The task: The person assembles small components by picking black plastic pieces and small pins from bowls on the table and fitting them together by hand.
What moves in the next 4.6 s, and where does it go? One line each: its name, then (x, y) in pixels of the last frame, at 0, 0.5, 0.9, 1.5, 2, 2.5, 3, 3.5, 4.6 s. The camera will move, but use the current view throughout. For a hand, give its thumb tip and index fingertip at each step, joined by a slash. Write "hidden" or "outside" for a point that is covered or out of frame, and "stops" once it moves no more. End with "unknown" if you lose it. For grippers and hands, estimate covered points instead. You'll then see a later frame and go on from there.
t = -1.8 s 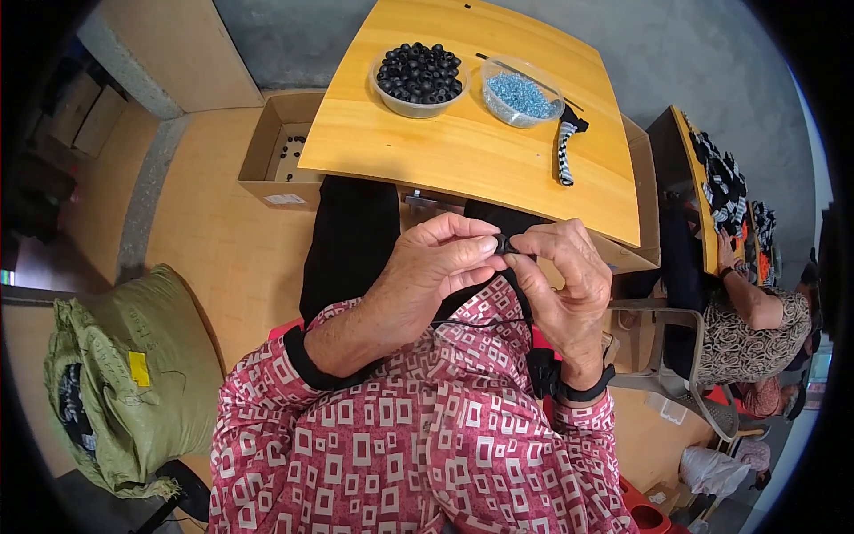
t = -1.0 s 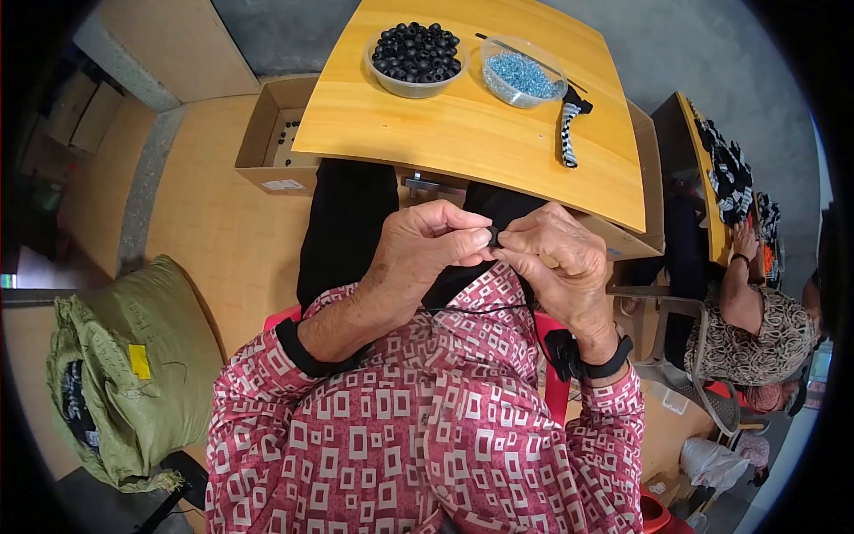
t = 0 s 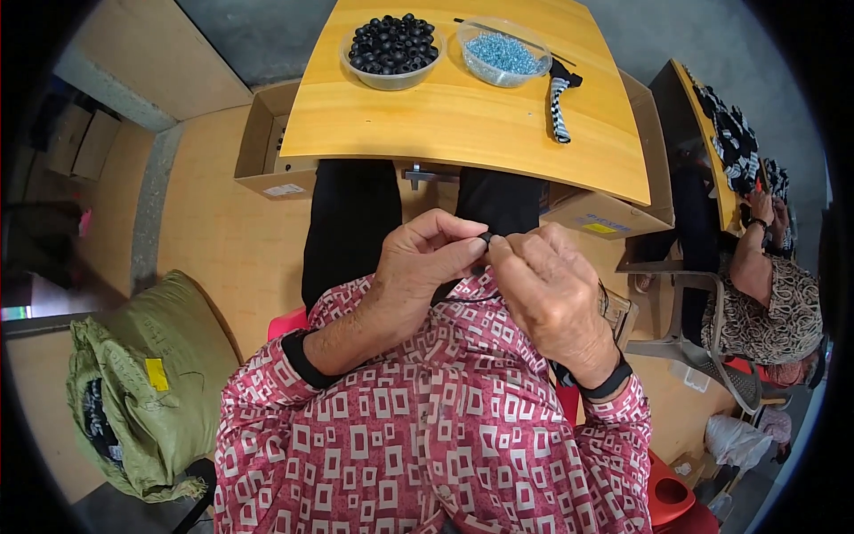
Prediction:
round black plastic shell: (484, 240) (416, 269) (383, 214) (450, 209) (424, 202) (425, 228) (400, 242) (399, 243) (407, 242)
small black plastic insert: hidden hidden hidden hidden (478, 235) (474, 246) (420, 249) (420, 247) (421, 241)
left hand: (475, 244)/(478, 233) (408, 262)/(413, 259) (368, 220)/(376, 208) (430, 211)/(437, 202) (404, 206)/(413, 189) (400, 230)/(411, 208) (374, 249)/(398, 222) (379, 251)/(394, 223) (381, 245)/(400, 224)
right hand: (506, 268)/(502, 252) (432, 267)/(431, 263) (423, 246)/(416, 247) (420, 230)/(413, 234) (477, 240)/(456, 218) (476, 263)/(478, 226) (427, 269)/(424, 244) (426, 266)/(429, 242) (425, 254)/(429, 234)

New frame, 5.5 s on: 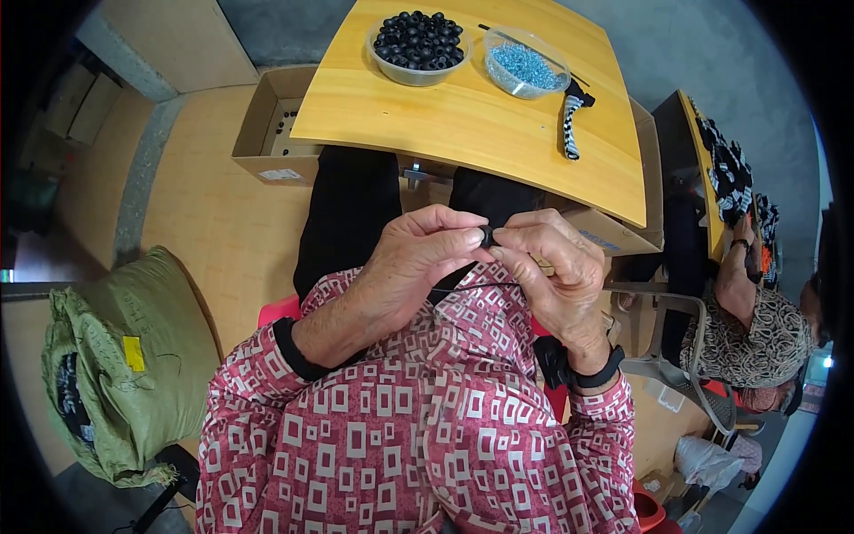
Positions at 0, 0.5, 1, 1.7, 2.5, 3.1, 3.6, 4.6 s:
round black plastic shell: (486, 236) (479, 250) (511, 254) (522, 262) (518, 259) (475, 271) (512, 277) (486, 307)
small black plastic insert: hidden hidden hidden hidden (527, 265) (522, 275) (518, 282) hidden
left hand: (471, 235)/(479, 224) (467, 252)/(473, 236) (501, 260)/(503, 244) (514, 264)/(516, 251) (507, 264)/(512, 247) (462, 278)/(468, 259) (501, 282)/(506, 268) (479, 299)/(495, 253)
right hand: (504, 250)/(507, 240) (491, 271)/(495, 261) (520, 270)/(526, 259) (530, 279)/(541, 270) (520, 283)/(532, 268) (479, 289)/(489, 276) (513, 293)/(524, 287) (486, 322)/(480, 287)

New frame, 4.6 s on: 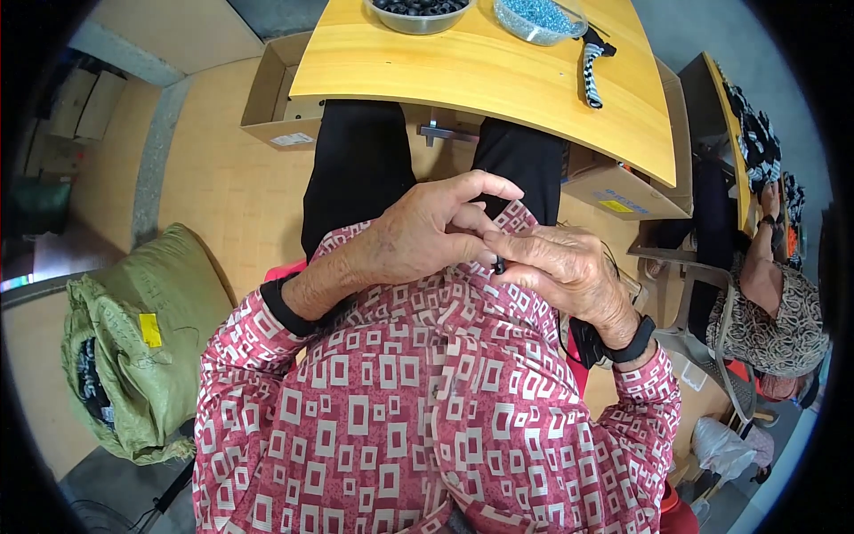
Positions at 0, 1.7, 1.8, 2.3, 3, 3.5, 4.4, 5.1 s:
round black plastic shell: (499, 264) (474, 260) (470, 268) (478, 274) (587, 170) (633, 163) (643, 143) (557, 176)
left hand: (491, 253)/(511, 192) (463, 268)/(473, 175) (463, 267)/(470, 176) (471, 277)/(481, 185) (565, 181)/(579, 150) (611, 168)/(621, 148) (619, 161)/(628, 112) (533, 211)/(565, 134)
right hand: (500, 285)/(490, 237) (468, 281)/(477, 245) (466, 287)/(470, 248) (469, 289)/(477, 246) (601, 215)/(629, 182) (652, 196)/(671, 179) (663, 192)/(701, 158) (573, 198)/(607, 185)

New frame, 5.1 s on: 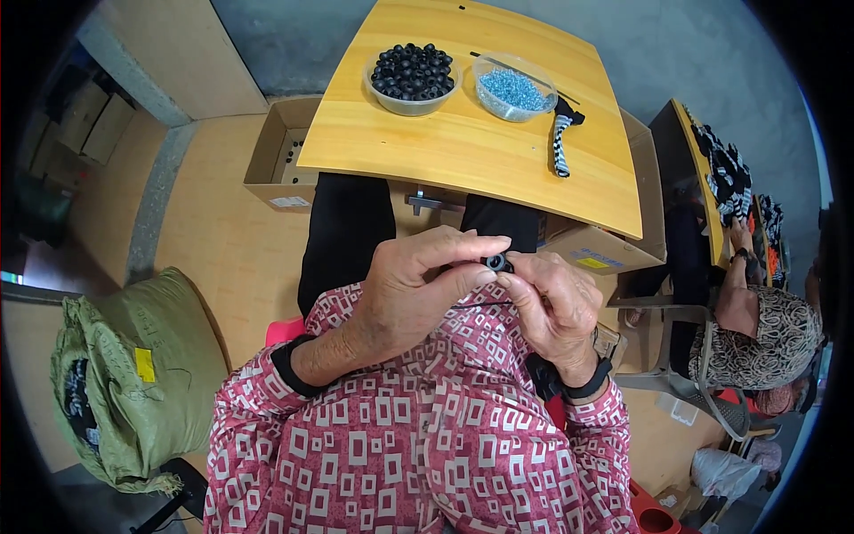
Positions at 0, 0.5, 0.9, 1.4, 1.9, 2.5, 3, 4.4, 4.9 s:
round black plastic shell: (495, 263) (488, 272) (480, 292) (453, 316) (442, 327) (529, 287) (531, 267) (562, 228) (538, 249)
small black plastic insert: hidden hidden hidden hidden hidden (536, 294) (545, 272) (582, 233) (551, 249)
left hand: (485, 279)/(499, 244) (477, 288)/(494, 257) (467, 300)/(489, 272) (446, 316)/(468, 240) (438, 326)/(457, 254) (520, 293)/(535, 270) (523, 268)/(532, 251) (550, 228)/(560, 215) (526, 246)/(536, 234)
right hand: (503, 272)/(516, 266) (489, 284)/(503, 273) (481, 307)/(494, 290) (453, 328)/(455, 297) (439, 327)/(446, 315) (527, 305)/(545, 292) (544, 284)/(556, 276) (583, 249)/(589, 233) (556, 262)/(563, 247)

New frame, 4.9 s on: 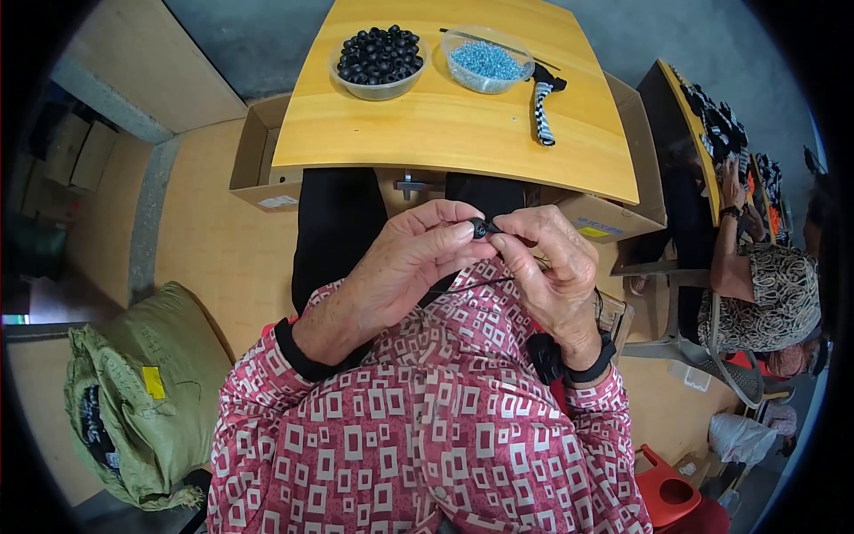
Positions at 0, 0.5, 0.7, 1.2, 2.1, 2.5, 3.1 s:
round black plastic shell: (478, 228) (468, 233) (459, 234) (439, 234) (450, 250) stops
small black plastic insert: (492, 227) (477, 236) (476, 238) (456, 241) (456, 252) (461, 252) (451, 253)
left hand: (460, 226)/(475, 210) (450, 231)/(467, 221) (443, 232)/(460, 220) (420, 232)/(443, 224) (434, 248)/(451, 237) (433, 244)/(452, 236) (434, 252)/(443, 240)
right hand: (502, 242)/(506, 223) (497, 263)/(489, 238) (485, 249)/(489, 234) (461, 251)/(466, 239) (462, 262)/(462, 249) (468, 262)/(473, 247) (463, 271)/(459, 248)

